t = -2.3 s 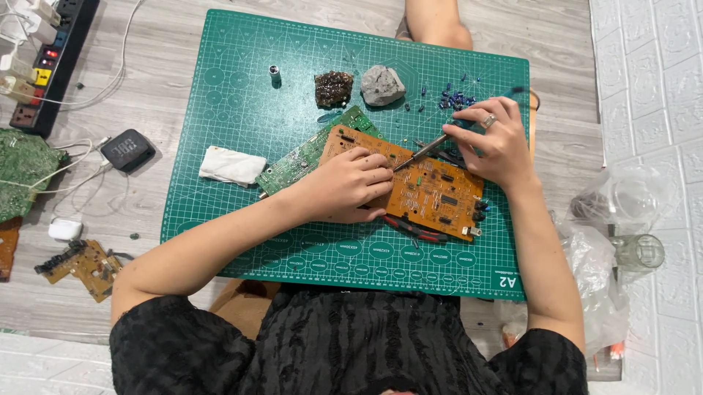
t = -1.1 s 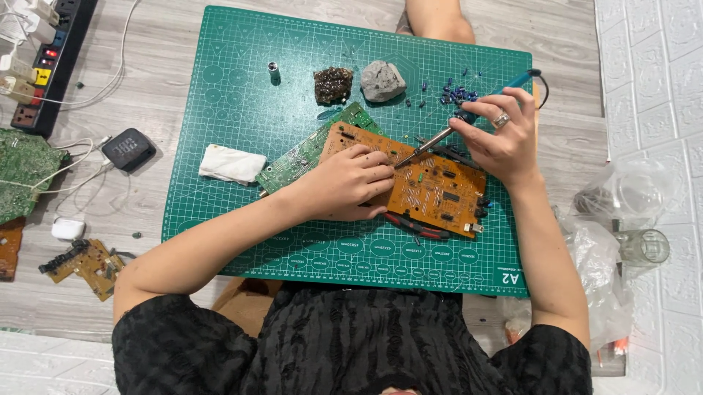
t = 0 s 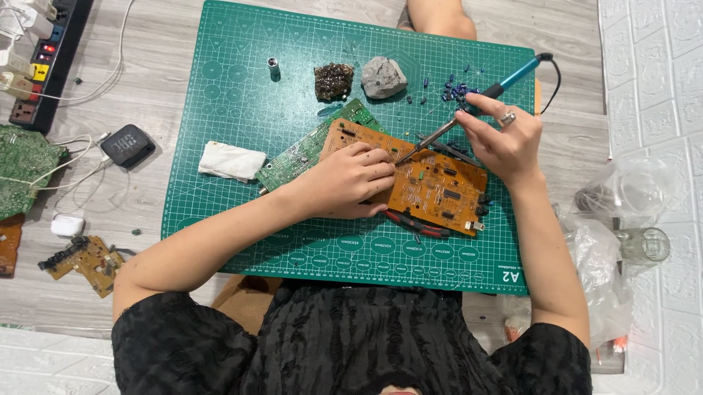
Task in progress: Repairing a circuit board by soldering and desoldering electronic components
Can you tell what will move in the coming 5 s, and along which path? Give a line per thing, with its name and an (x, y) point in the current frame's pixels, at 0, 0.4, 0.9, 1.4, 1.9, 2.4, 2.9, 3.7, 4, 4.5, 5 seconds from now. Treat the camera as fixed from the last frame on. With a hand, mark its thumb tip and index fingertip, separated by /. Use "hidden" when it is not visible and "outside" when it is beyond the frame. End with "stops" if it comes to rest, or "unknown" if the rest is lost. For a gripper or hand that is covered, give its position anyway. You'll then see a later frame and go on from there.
teal-handled soldering iron: (465, 115) (468, 109) (461, 113) (452, 123) (452, 125) (466, 116) (454, 124) (464, 118) (462, 119) (462, 122) (455, 123)

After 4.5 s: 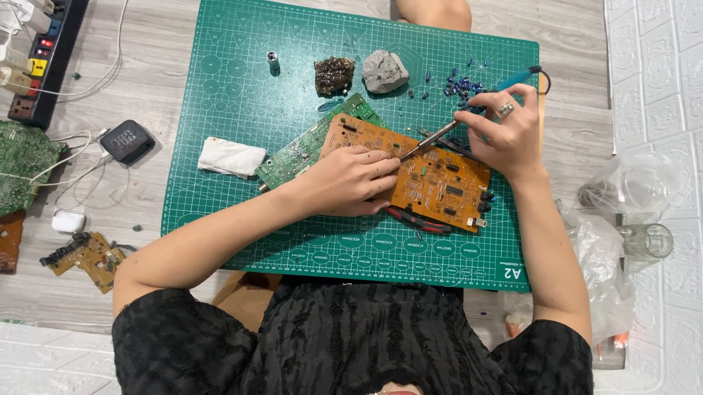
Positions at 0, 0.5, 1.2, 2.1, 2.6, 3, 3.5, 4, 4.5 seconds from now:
right hand: (475, 112)/(458, 116) (473, 113)/(455, 114) (477, 111)/(458, 114) (476, 112)/(457, 113) (479, 114)/(460, 117) (459, 127)/(453, 120) (469, 115)/(459, 114) (463, 120)/(461, 111) (454, 123)/(455, 110)

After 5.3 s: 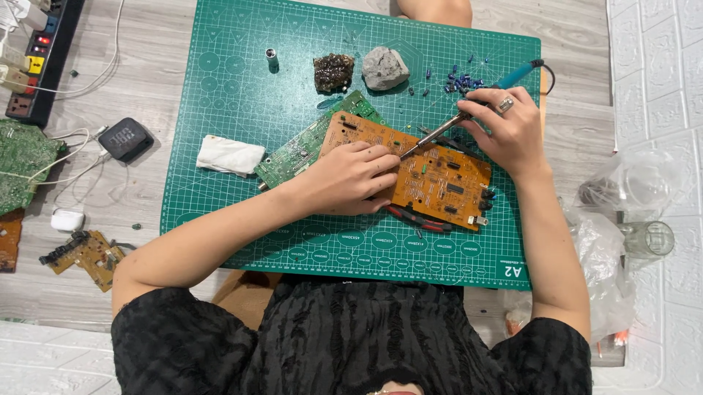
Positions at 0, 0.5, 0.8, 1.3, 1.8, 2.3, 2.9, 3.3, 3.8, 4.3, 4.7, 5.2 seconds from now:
left hand: (390, 197)/(390, 177) (391, 198)/(392, 177) (388, 198)/(397, 173) (389, 197)/(398, 172) (389, 196)/(397, 176) (390, 198)/(397, 167) (391, 192)/(404, 150) (391, 193)/(400, 143) (392, 192)/(406, 148) (391, 196)/(404, 151) (392, 196)/(406, 153) (393, 196)/(404, 157)
right hand: (459, 116)/(459, 102) (461, 114)/(459, 101) (461, 114)/(460, 101) (460, 116)/(461, 104) (458, 118)/(456, 106) (459, 119)/(459, 107) (468, 107)/(469, 99) (475, 105)/(473, 97) (471, 104)/(467, 99) (468, 107)/(461, 105) (466, 107)/(456, 106) (465, 107)/(454, 105)

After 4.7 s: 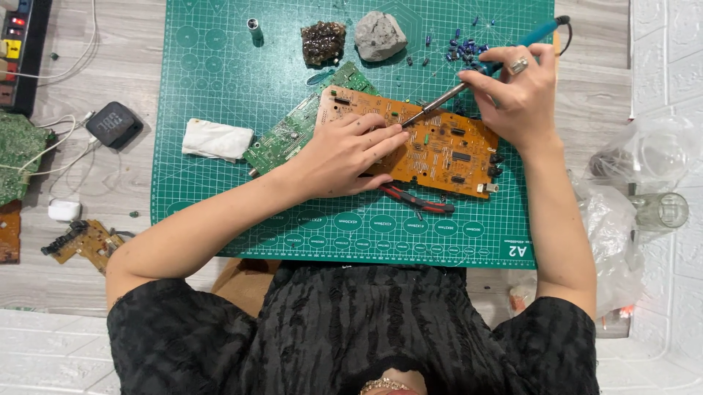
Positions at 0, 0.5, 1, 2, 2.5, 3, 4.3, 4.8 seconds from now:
teal-handled soldering iron: (478, 77) (472, 76) (468, 68) (479, 86) (488, 101) (480, 87) (452, 60) (451, 60)
right hand: (472, 75)/(461, 74) (472, 75)/(458, 73) (471, 77)/(458, 66) (476, 84)/(468, 86) (479, 95)/(475, 96) (475, 75)/(463, 83) (452, 93)/(443, 62) (447, 95)/(442, 62)

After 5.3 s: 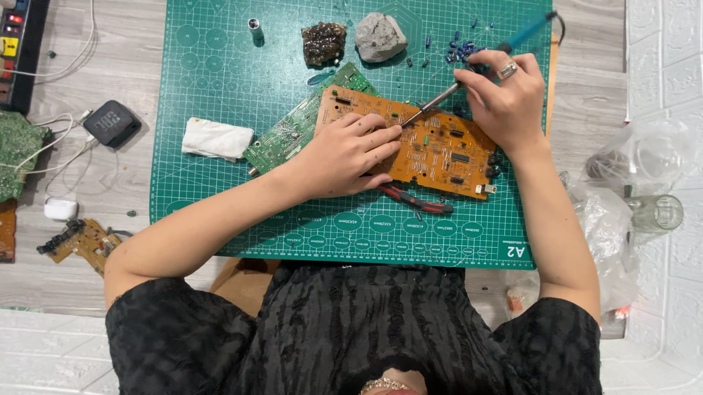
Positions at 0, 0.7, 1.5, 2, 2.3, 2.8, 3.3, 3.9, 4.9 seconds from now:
teal-handled soldering iron: (470, 76) (474, 85) (476, 117) stops
large orange circuit board: (405, 143) (404, 142) (408, 164) (413, 162) (410, 164) (411, 165) (411, 161) stops
tiny electronic component: hidden hidden hidden (456, 72) (448, 76) (414, 138) (397, 161) (394, 161) (399, 174)
left hand: (389, 176)/(396, 139) (388, 173)/(399, 141) (398, 163)/(400, 165) (387, 160)/(395, 162) (382, 162)/(391, 164) (400, 162)/(391, 155) (398, 155)/(393, 151) (394, 152)/(387, 151) (401, 172)/(396, 170)
right hand: (469, 74)/(457, 72) (470, 88)/(466, 81) (465, 70)/(460, 72) (471, 68)/(460, 62) (462, 73)/(447, 68) (429, 130)/(416, 141) (400, 160)/(397, 165) (402, 156)/(397, 166) (405, 174)/(406, 153)

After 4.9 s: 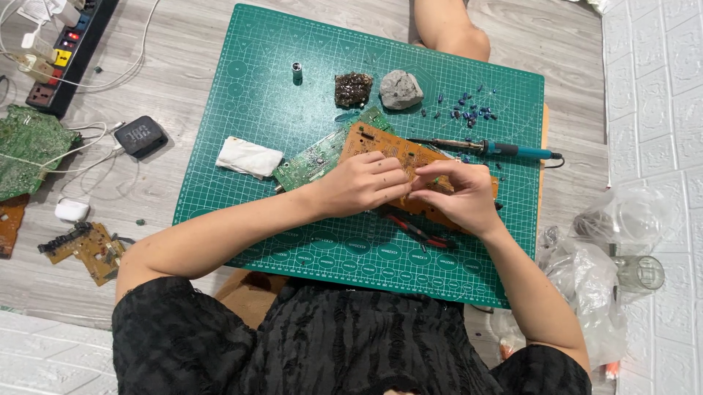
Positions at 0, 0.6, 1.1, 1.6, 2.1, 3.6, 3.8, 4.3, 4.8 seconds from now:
left hand: (412, 188)/(407, 187) (410, 187)/(410, 186) (411, 181)/(403, 179) (409, 184)/(403, 184) (407, 178)/(406, 177) (407, 185)/(402, 180) (408, 186)/(404, 181) (408, 184)/(424, 171) (403, 189)/(426, 163)
right hand: (412, 194)/(416, 173) (415, 190)/(417, 179) (411, 188)/(408, 187) (417, 184)/(416, 187) (417, 181)/(416, 187) (415, 181)/(415, 187) (416, 182)/(413, 187) (416, 181)/(417, 185) (415, 185)/(416, 191)

